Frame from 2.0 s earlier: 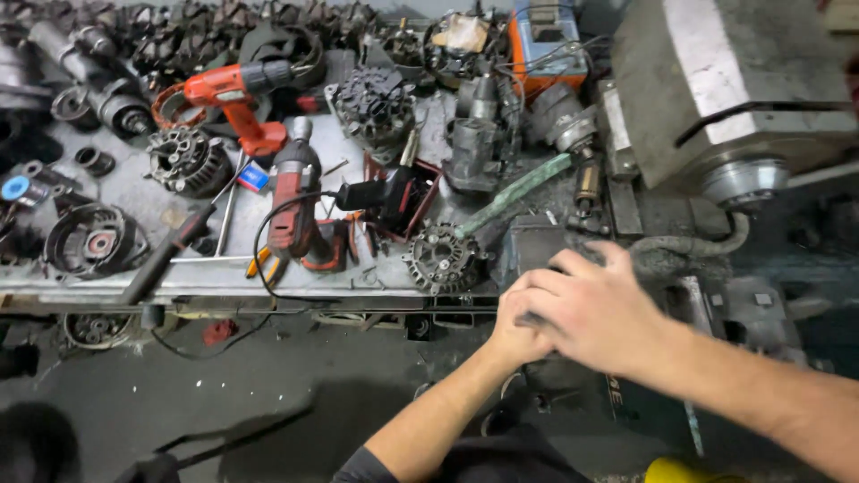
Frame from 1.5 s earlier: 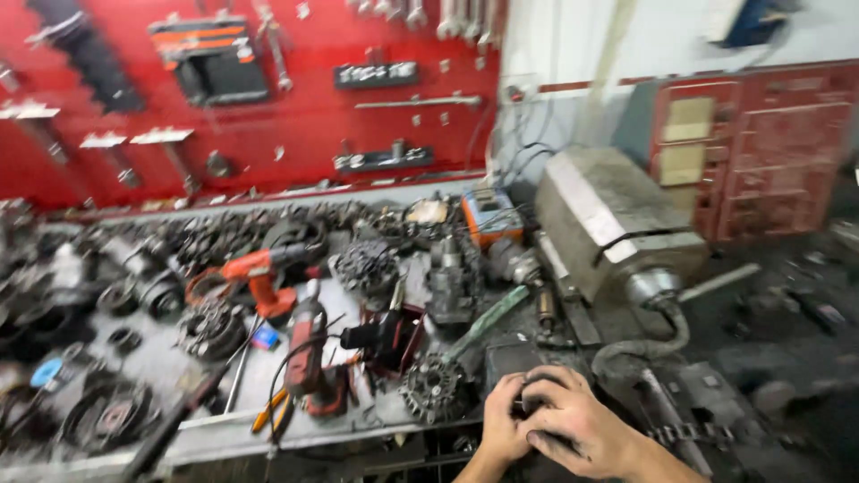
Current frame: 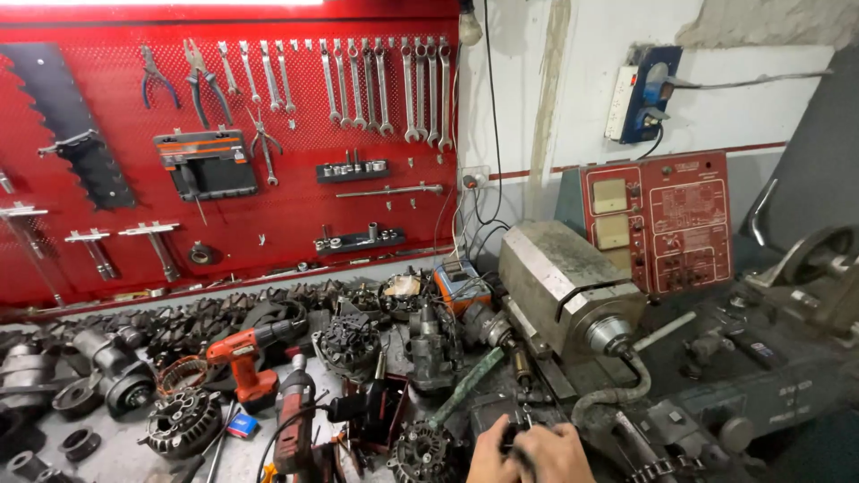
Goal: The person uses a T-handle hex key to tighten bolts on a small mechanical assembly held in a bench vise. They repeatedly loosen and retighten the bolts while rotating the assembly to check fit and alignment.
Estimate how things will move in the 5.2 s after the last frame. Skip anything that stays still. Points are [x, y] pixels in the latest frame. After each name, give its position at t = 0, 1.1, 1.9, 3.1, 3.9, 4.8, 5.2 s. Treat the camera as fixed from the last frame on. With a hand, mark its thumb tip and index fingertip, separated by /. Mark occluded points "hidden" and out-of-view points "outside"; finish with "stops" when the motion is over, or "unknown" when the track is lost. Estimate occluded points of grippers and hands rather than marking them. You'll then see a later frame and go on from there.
small metal bearing puller with crossbar: [515, 435] [525, 435] [526, 445] [532, 438] [534, 434] [530, 438] [540, 429]
left hand: [523, 451]/[522, 419] [546, 453]/[531, 427] [547, 459]/[536, 431] [553, 463]/[538, 438] [553, 458]/[535, 438] [529, 448]/[526, 425] [540, 447]/[530, 416]
right hand: [525, 456]/[524, 439] [529, 390]/[550, 420] [566, 463]/[556, 432] [578, 455]/[543, 426] [535, 396]/[567, 416] [570, 441]/[539, 408] [572, 418]/[586, 408]

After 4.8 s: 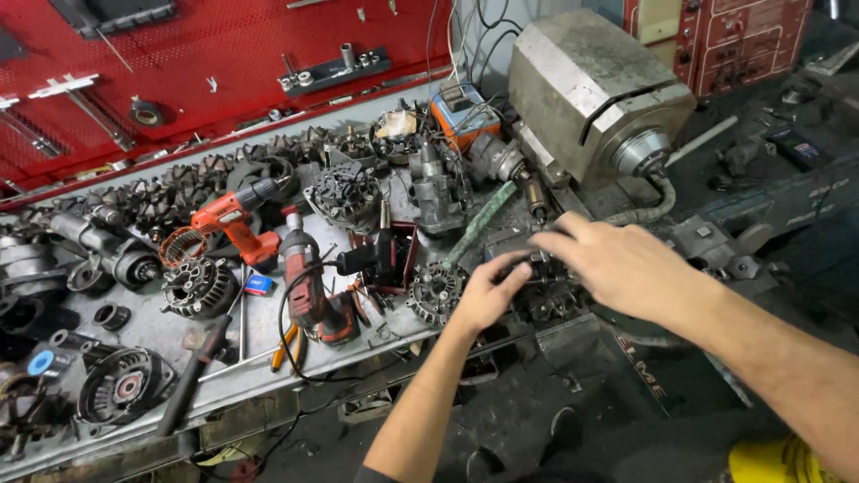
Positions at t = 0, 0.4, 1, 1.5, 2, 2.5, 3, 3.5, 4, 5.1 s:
small metal bearing puller with crossbar: [541, 266] [551, 254] [538, 267] [556, 260] [565, 211] [572, 207] [555, 244] [555, 244] [555, 244] [548, 255]
T-handle socket wrench: hidden hidden hidden hidden hidden [576, 303] [612, 278] [611, 279] [613, 274] [623, 281]
left hand: [537, 272]/[533, 250] [549, 270]/[539, 240] [540, 287]/[534, 261] [555, 274]/[545, 230] [571, 266]/[578, 249] [588, 275]/[579, 242] [547, 208]/[541, 209] [564, 275]/[558, 227] [593, 206]/[587, 204] [576, 275]/[568, 264]
right hand: [585, 263]/[551, 233] [587, 239]/[604, 227] [535, 243]/[516, 224] [589, 266]/[588, 247] [555, 278]/[551, 263] [567, 276]/[563, 272] [634, 275]/[654, 269] [637, 272]/[639, 273] [634, 277]/[650, 274] [621, 291]/[616, 278]

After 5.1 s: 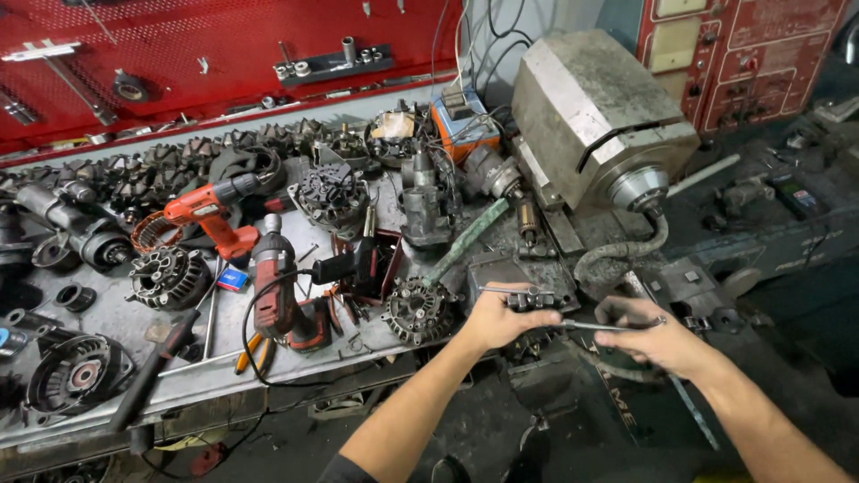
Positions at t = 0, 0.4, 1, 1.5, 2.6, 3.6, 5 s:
T-handle socket wrench: [607, 326] [595, 331] [604, 333] [607, 324] [607, 342] [563, 276] [520, 268]
left hand: [558, 321]/[551, 307] [553, 319]/[550, 306] [552, 321]/[551, 307] [561, 332]/[554, 307] [518, 272]/[527, 278] [504, 320]/[510, 288] [517, 329]/[505, 329]
right hand: [603, 337]/[600, 321] [620, 349]/[616, 330] [637, 343]/[619, 324] [640, 342]/[642, 318] [634, 352]/[631, 345] [580, 290]/[580, 282] [541, 304]/[534, 293]

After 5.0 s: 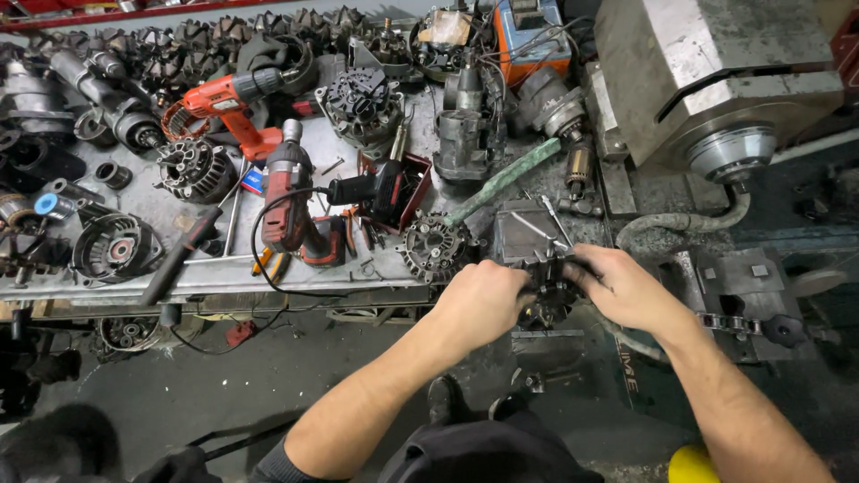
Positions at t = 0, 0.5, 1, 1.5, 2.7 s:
small metal bearing puller with crossbar: [548, 268] [554, 278] [557, 262] [583, 180] hidden
small dark bearing: hidden hidden [525, 261] [495, 236] [348, 306]
left hand: [530, 301]/[518, 297] [521, 277]/[517, 266] [515, 271]/[520, 262] [521, 246]/[514, 228] [369, 299]/[365, 303]
right hand: [569, 274]/[564, 259] [588, 289]/[564, 259] [559, 284]/[560, 259] [575, 191]/[585, 186] [637, 355]/[651, 333]

